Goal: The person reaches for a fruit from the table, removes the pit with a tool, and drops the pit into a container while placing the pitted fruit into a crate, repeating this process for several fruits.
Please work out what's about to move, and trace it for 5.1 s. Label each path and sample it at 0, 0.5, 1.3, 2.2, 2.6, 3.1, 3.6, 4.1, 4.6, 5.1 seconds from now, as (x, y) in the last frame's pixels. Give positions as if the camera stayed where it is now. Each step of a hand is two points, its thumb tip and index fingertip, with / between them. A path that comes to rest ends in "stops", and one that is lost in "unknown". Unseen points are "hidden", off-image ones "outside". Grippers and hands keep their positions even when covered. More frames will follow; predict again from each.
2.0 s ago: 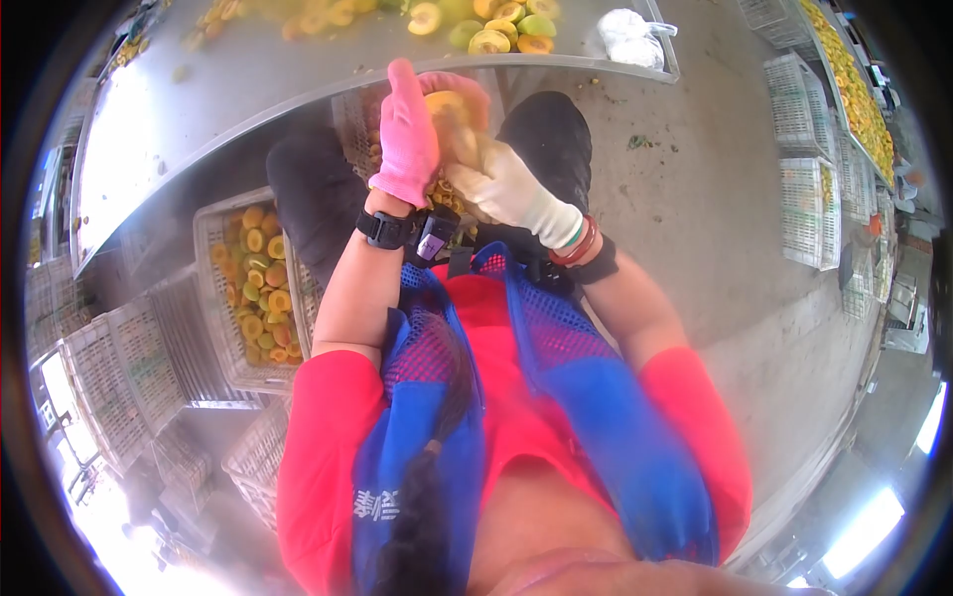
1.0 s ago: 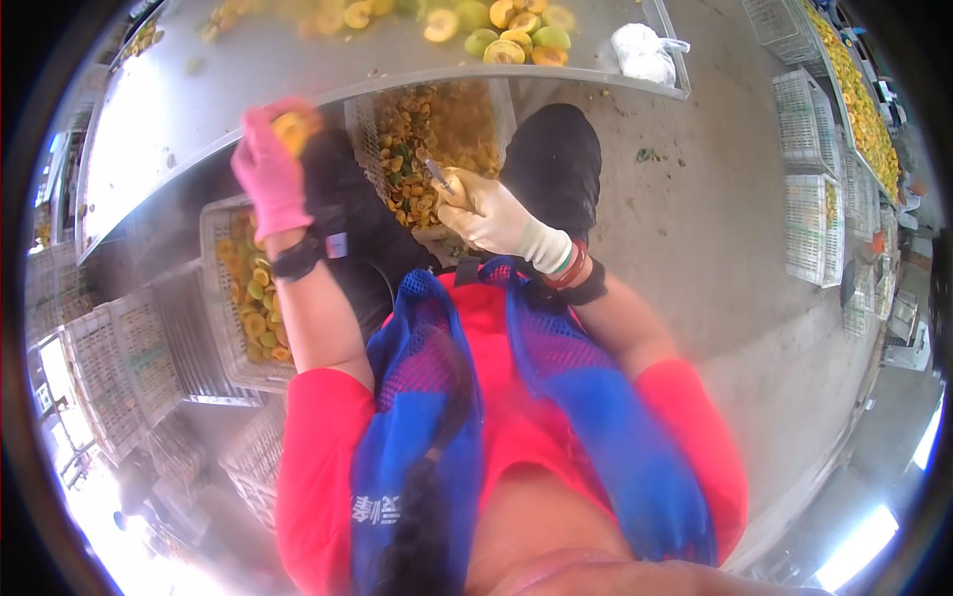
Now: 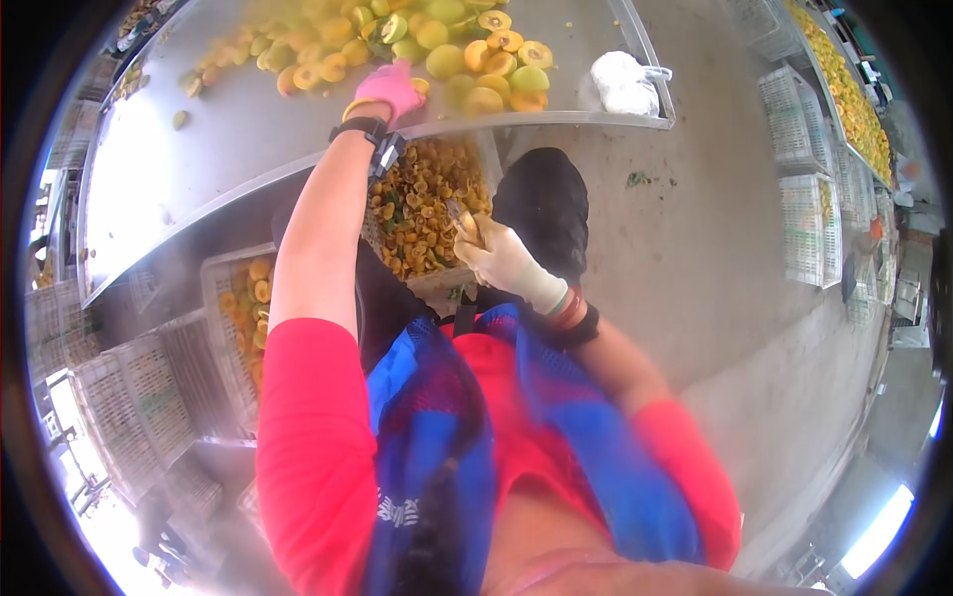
wooden-handled pitting knife: (463, 222) (471, 187) (459, 216) (447, 243) (444, 245) (435, 233) (445, 227) (462, 216) (480, 183) (470, 210)
yellow peach half: (415, 89) (426, 161) (443, 189) (443, 216) (446, 214) hidden hidden hidden hidden hidden
yellow peach half: (482, 103) (482, 103) (482, 103) (482, 103) (482, 103) (482, 103) (482, 103) (481, 95) (447, 150) (452, 180)
left hand: (414, 95)/(407, 69) (433, 137)/(437, 133) (419, 162)/(445, 157) (419, 175)/(453, 177) (440, 180)/(467, 197) (225, 232)/(224, 229) (420, 111)/(421, 81) (486, 102)/(466, 85) (437, 142)/(443, 126) (412, 156)/(456, 149)
right hand: (460, 246)/(468, 248) (458, 208)/(459, 212) (443, 238)/(446, 235) (440, 272)/(449, 274) (440, 276)/(448, 276) (428, 258)/(427, 239) (442, 250)/(454, 248) (454, 237)/(465, 229) (467, 210)/(483, 189) (452, 233)/(459, 218)

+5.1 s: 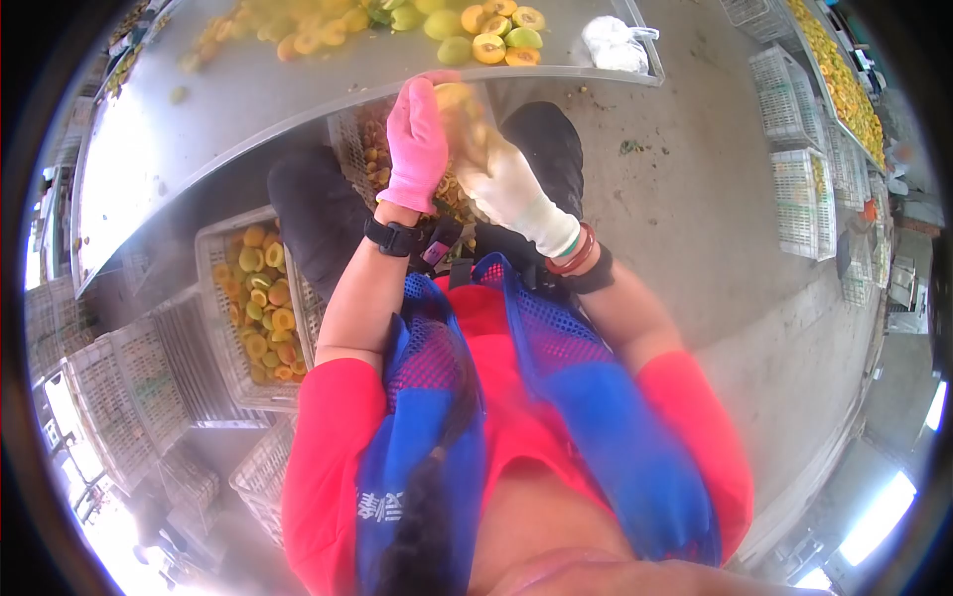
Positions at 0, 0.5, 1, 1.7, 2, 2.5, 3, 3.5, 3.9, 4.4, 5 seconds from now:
wooden-handled pitting knife: (471, 140) (459, 151) (450, 158) (425, 177) (429, 180) (430, 161) (465, 149) (493, 135) (507, 88) (446, 56) (445, 107)
yellow peach half: (454, 107) (450, 116) (446, 122) (406, 117) (260, 158) hidden hidden hidden hidden hidden hidden
green-yellow peach half: (454, 51) (454, 51) (454, 51) (454, 51) (454, 51) (454, 51) (454, 51) (462, 49) (439, 30) (395, 45) (413, 80)
left hand: (418, 81)/(458, 81) (419, 85)/(454, 94) (412, 93)/(447, 99) (377, 87)/(421, 94) (217, 151)/(258, 131) (233, 212)/(213, 203) (407, 168)/(406, 152) (469, 57)/(454, 32) (445, 28)/(438, 19) (368, 22)/(397, 16) (388, 61)/(421, 43)
right hand: (453, 162)/(459, 149) (451, 176)/(455, 156) (441, 183)/(433, 175) (422, 211)/(423, 207) (436, 198)/(442, 182) (432, 182)/(438, 157) (458, 168)/(470, 139) (487, 150)/(495, 127) (498, 105)/(503, 84) (439, 76)/(438, 54) (425, 139)/(419, 130)

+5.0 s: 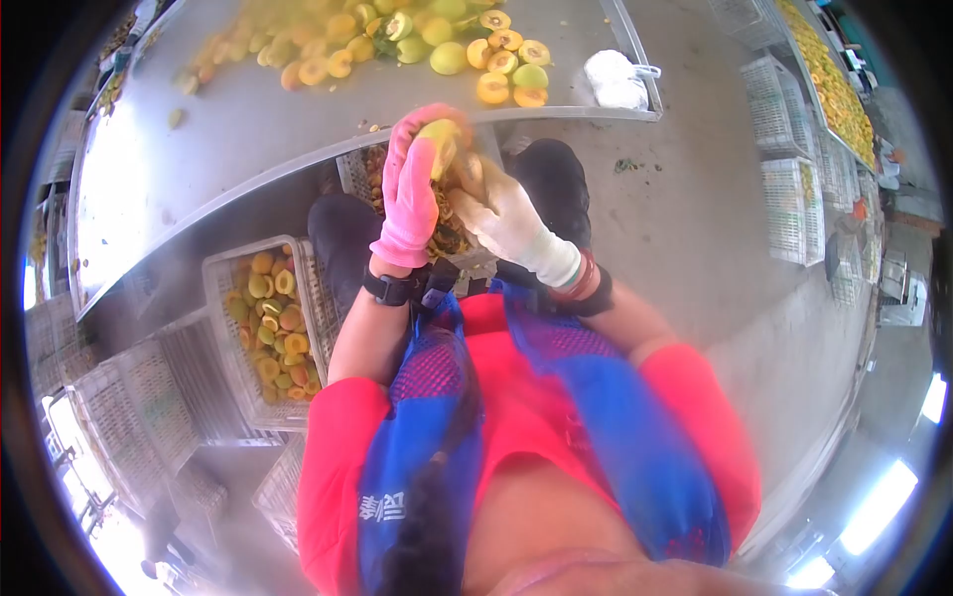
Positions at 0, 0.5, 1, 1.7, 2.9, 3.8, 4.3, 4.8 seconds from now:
wooden-handled pitting knife: (468, 171) (478, 181) (476, 184) (470, 182) (469, 214) (466, 272) (440, 270) (448, 230)
green-yellow peach half: (438, 146) (464, 160) (469, 161) (460, 146) (454, 187) (464, 236) (386, 241) hidden
left hand: (420, 136)/(446, 111) (430, 136)/(478, 126) (429, 125)/(473, 129) (432, 119)/(466, 124) (419, 145)/(473, 161) (459, 213)/(472, 218) (338, 194)/(400, 200) (229, 286)/(214, 292)
right hand: (450, 203)/(444, 194) (475, 215)/(474, 191) (467, 210)/(463, 190) (455, 216)/(435, 189) (460, 235)/(453, 231) (461, 304)/(428, 287) (434, 277)/(425, 271) (459, 248)/(456, 227)

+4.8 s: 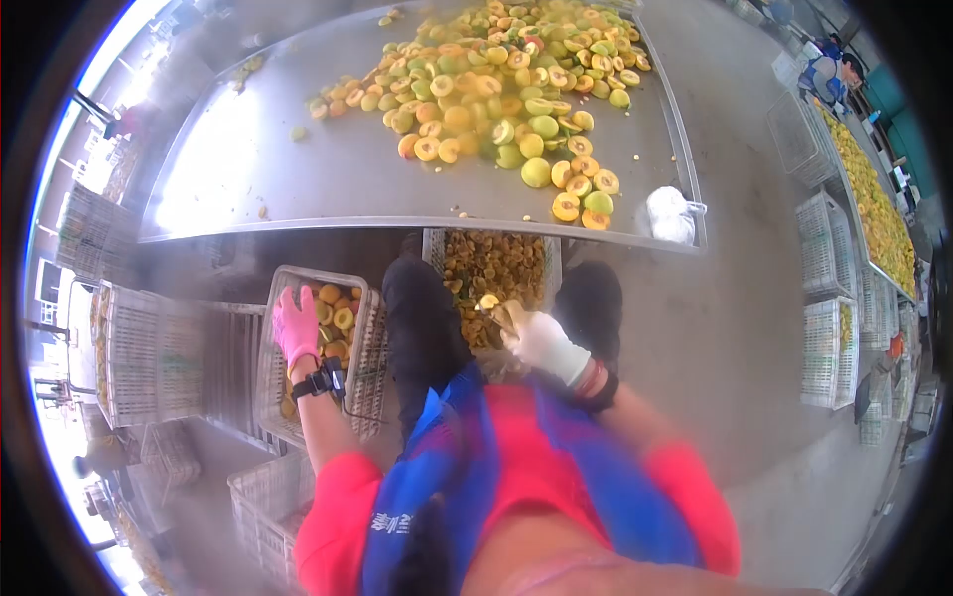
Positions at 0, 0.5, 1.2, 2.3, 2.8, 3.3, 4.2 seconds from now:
wooden-handled pitting knife: (500, 314) (510, 299) (509, 276) (523, 286) (542, 293) (536, 262) (540, 276)
yellow peach half: hidden hidden hidden hidden (497, 153) (521, 225) (535, 246)
left hand: (305, 289)/(288, 289) (435, 168)/(414, 141) (465, 150)/(450, 140) (478, 162)/(469, 146) (513, 154)/(504, 141) (499, 202)/(529, 200) (522, 245)/(543, 222)
right hand: (505, 333)/(507, 314) (512, 319)/(510, 282) (507, 293)/(503, 256) (519, 302)/(520, 267) (535, 296)/(542, 273) (527, 283)/(537, 270) (525, 302)/(523, 303)

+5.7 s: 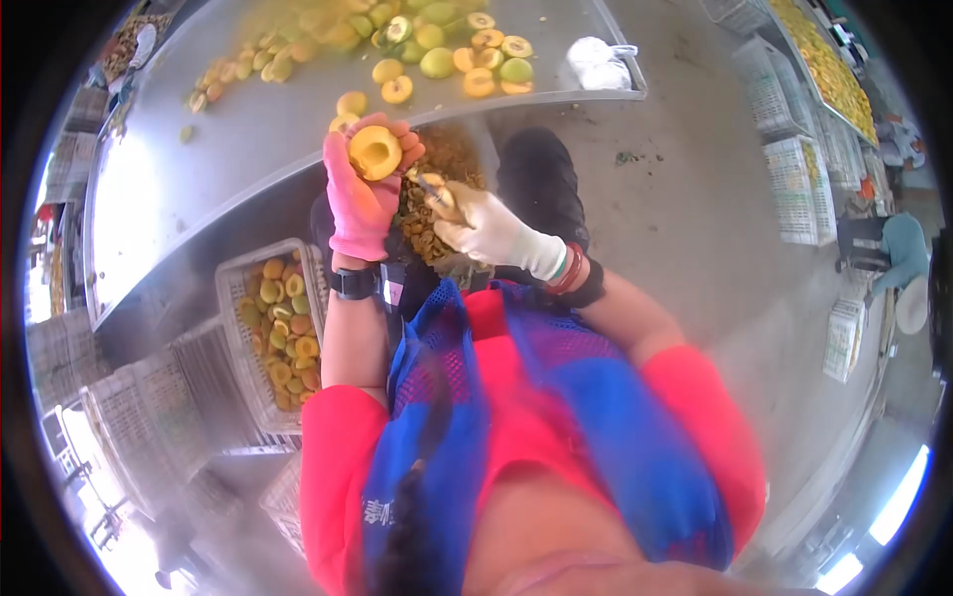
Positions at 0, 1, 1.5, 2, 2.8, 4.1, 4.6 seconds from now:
wooden-handled pitting knife: (436, 198) (449, 195) (438, 180) (448, 186) (448, 181) (441, 207) (436, 214)
yellow peach half: (344, 124) (354, 122) (392, 147) (425, 158) (421, 158) (435, 173) (313, 201)
left hand: (333, 134)/(382, 121) (359, 125)/(337, 122) (388, 140)/(398, 127) (411, 163)/(414, 136) (415, 182)/(411, 129) (375, 140)/(449, 151) (275, 180)/(313, 173)
right hand: (432, 227)/(428, 208) (447, 214)/(449, 184) (438, 206)/(441, 180) (442, 204)/(443, 188) (440, 212)/(439, 216) (441, 236)/(442, 240) (432, 245)/(439, 243)

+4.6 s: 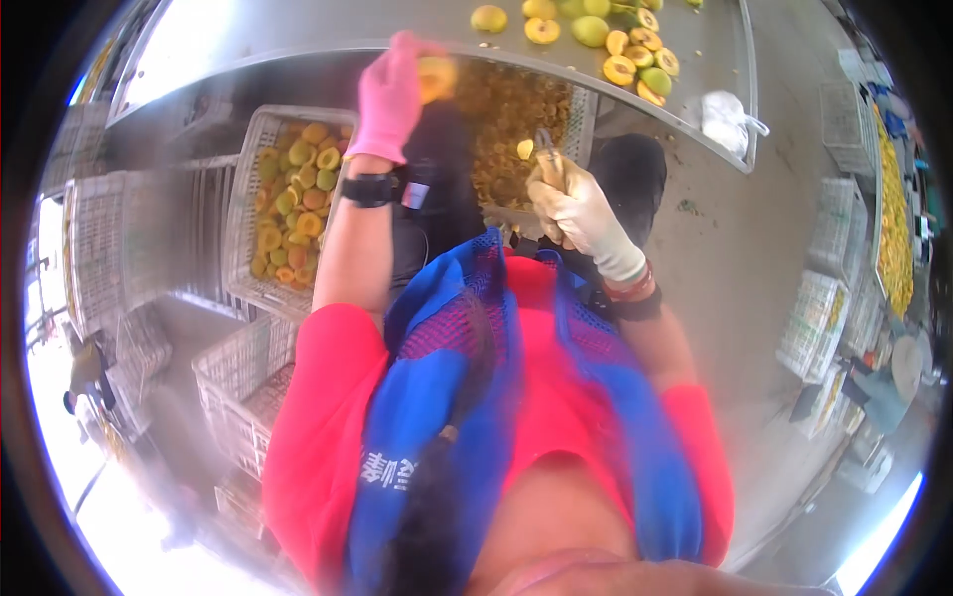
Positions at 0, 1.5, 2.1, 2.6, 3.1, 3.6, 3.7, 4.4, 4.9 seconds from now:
wooden-handled pitting knife: (548, 161) (600, 146) (583, 157) (567, 161) (562, 168) (558, 171) (558, 165) (573, 160) (571, 145)
yellow peach half: (542, 30) (564, 80) (584, 125) (578, 128) (575, 137) (376, 64) (311, 87) hidden hidden
yellow peach half: (488, 19) (488, 19) (488, 19) (488, 19) (488, 19) (488, 19) (488, 19) (498, 19) (540, 53)
left hand: (403, 36)/(443, 53) (577, 75)/(599, 68) (581, 77)/(605, 113) (562, 72)/(595, 114) (574, 87)/(595, 135) (349, 45)/(369, 41) (290, 71)/(307, 73) (509, 29)/(496, 2) (528, 20)/(559, 34)
right hand: (528, 187)/(532, 189) (583, 163)/(588, 166) (567, 178)/(579, 169) (548, 176)/(561, 158) (543, 194)/(543, 188) (538, 198)/(540, 197) (540, 191)/(542, 188) (557, 173)/(561, 172) (555, 161)/(561, 163)

